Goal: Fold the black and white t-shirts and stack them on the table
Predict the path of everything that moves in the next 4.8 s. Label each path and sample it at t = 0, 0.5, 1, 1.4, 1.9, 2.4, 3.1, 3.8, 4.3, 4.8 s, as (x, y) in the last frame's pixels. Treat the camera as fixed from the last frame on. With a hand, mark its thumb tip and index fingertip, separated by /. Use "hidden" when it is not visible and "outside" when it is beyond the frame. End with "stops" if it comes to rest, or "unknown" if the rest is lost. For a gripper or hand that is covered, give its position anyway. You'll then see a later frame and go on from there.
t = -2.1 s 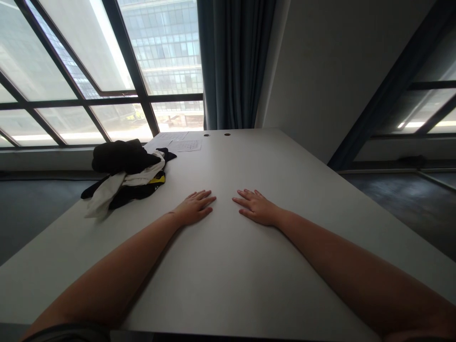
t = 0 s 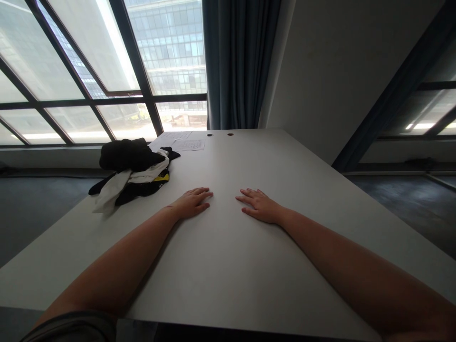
black t-shirt with pink lettering: (128, 154) (128, 154) (133, 155) (138, 155) (169, 171) (188, 187) (211, 206) (228, 221) (228, 221) (237, 221)
left hand: (208, 204)/(212, 193) (150, 173)/(141, 163) unknown

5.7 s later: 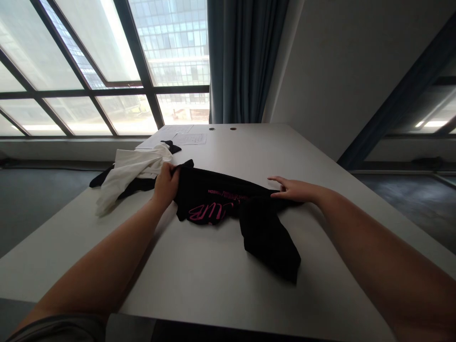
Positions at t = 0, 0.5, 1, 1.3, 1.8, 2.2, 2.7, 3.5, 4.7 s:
black t-shirt with pink lettering: (239, 202) (240, 207) (238, 190) (242, 203) (252, 228) (260, 243) (261, 239) (263, 200) (251, 194)
left hand: (178, 170)/(174, 171) (196, 186)/(193, 179) (172, 161)/(174, 151) (196, 183)/(194, 177) (208, 199)/(210, 180) (218, 202)/(219, 202) (200, 205)/(212, 195) (180, 179)/(182, 174) (187, 184)/(192, 185)
right hand: (270, 194)/(267, 180) (281, 190)/(283, 187) (301, 160)/(302, 162) (281, 177)/(278, 173) (245, 226)/(244, 228) (237, 208)/(232, 187) (253, 185)/(260, 190) (312, 165)/(317, 169) (272, 188)/(267, 182)

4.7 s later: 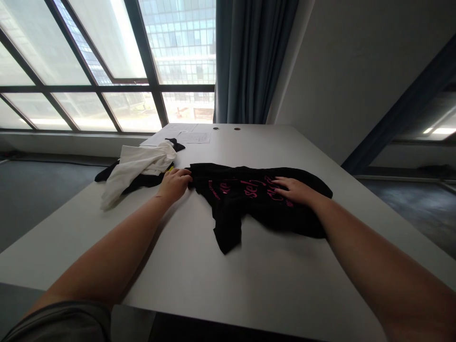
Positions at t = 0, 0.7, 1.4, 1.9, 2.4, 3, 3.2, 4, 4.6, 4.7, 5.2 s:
black t-shirt with pink lettering: (253, 195) (258, 197) (250, 190) (250, 196) (249, 208) (242, 214) (241, 214) (246, 235) (241, 235) (242, 233) (246, 231)
left hand: (190, 182)/(195, 184) (240, 249)/(253, 231) (181, 183)/(186, 183) (211, 200)/(221, 192) (226, 222)/(239, 216) (202, 191)/(198, 183) (204, 193)/(207, 185) (212, 192)/(213, 189) (191, 184)/(186, 177) (188, 182)/(182, 178) (197, 186)/(195, 187)
right hand: (274, 190)/(270, 183) (279, 188)/(277, 180) (294, 190)/(298, 188) (278, 227)/(280, 229) (259, 198)/(255, 193) (271, 207)/(270, 210) (263, 202)/(262, 193) (251, 214)/(255, 217) (278, 195)/(270, 181) (294, 187)/(289, 174) (305, 179)/(302, 170)

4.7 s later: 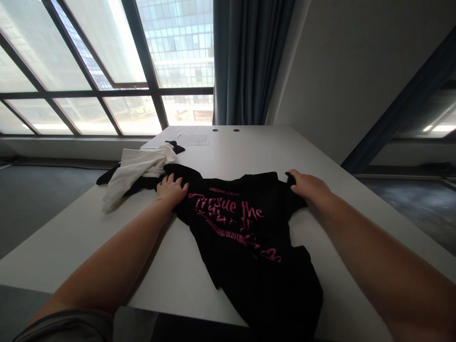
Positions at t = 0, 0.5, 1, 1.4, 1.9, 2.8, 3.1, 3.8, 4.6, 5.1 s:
black t-shirt with pink lettering: (242, 234) (246, 232) (249, 235) (249, 237) (246, 232) (245, 230) (246, 233) (251, 229) stops
left hand: (188, 183)/(182, 180) (197, 187)/(195, 189) (208, 192)/(212, 187) (204, 191)/(203, 187) (214, 181)/(214, 173) (220, 182)/(219, 174) (228, 172)/(223, 167) (227, 166)/(222, 161) (179, 185)/(178, 179) (170, 187)/(166, 186)
right hand: (293, 187)/(289, 174) (304, 179)/(301, 170) (296, 185)/(294, 185) (306, 180)/(306, 180) (305, 177)/(303, 182) (288, 179)/(289, 174) (282, 176)/(284, 171) (266, 179)/(270, 171) (311, 187)/(314, 183) (334, 190)/(342, 192)

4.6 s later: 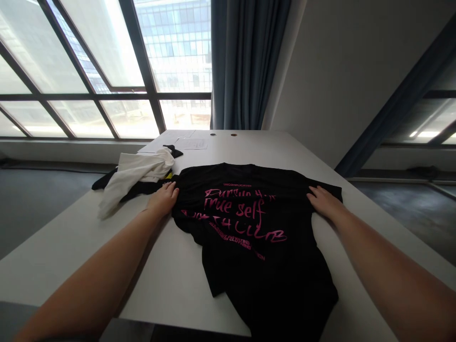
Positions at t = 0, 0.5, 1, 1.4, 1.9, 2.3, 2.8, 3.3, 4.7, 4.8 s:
black t-shirt with pink lettering: (249, 231) (250, 233) (249, 232) (248, 232) (248, 231) (249, 233) (250, 233) (251, 229) (238, 244) (237, 243)
left hand: (177, 190)/(176, 184) (168, 192)/(164, 191) (151, 176)/(149, 179) (161, 170)/(161, 169) (215, 182)/(215, 183) (203, 181)/(200, 174) (202, 171)/(198, 166) (199, 191)/(200, 189) (194, 203)/(194, 198) (196, 185)/(194, 178)
right hand: (307, 191)/(310, 187) (330, 194)/(337, 196) (336, 193)/(338, 195) (327, 195)/(331, 194) (321, 192)/(324, 191) (308, 190)/(309, 186) (306, 185)/(308, 179) (309, 184)/(306, 182) (290, 205)/(290, 196) (293, 194)/(295, 188)

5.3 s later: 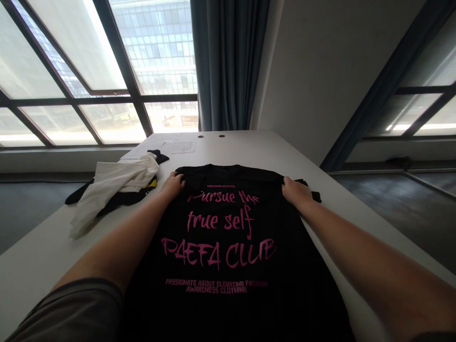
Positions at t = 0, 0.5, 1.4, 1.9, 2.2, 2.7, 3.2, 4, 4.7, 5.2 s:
black t-shirt with pink lettering: (224, 247) (230, 219) (234, 218) (230, 220) (230, 225) (234, 230) (234, 233) (233, 226) stops
left hand: (184, 181)/(183, 175) (190, 167)/(189, 163) (177, 334)/(186, 300) (133, 331)/(136, 308) (130, 319)/(131, 316) (138, 305)/(131, 286) (89, 341)/outside (204, 252)/(209, 233) (205, 186)/(202, 179) (217, 164)/(213, 160)
right hand: (283, 184)/(284, 185) (276, 166)/(278, 166) (291, 245)/(278, 232) (357, 338)/(334, 311) (395, 312)/(374, 300) (359, 289)/(380, 291) outside (263, 250)/(256, 225) (246, 191)/(248, 180) (239, 165)/(242, 160)

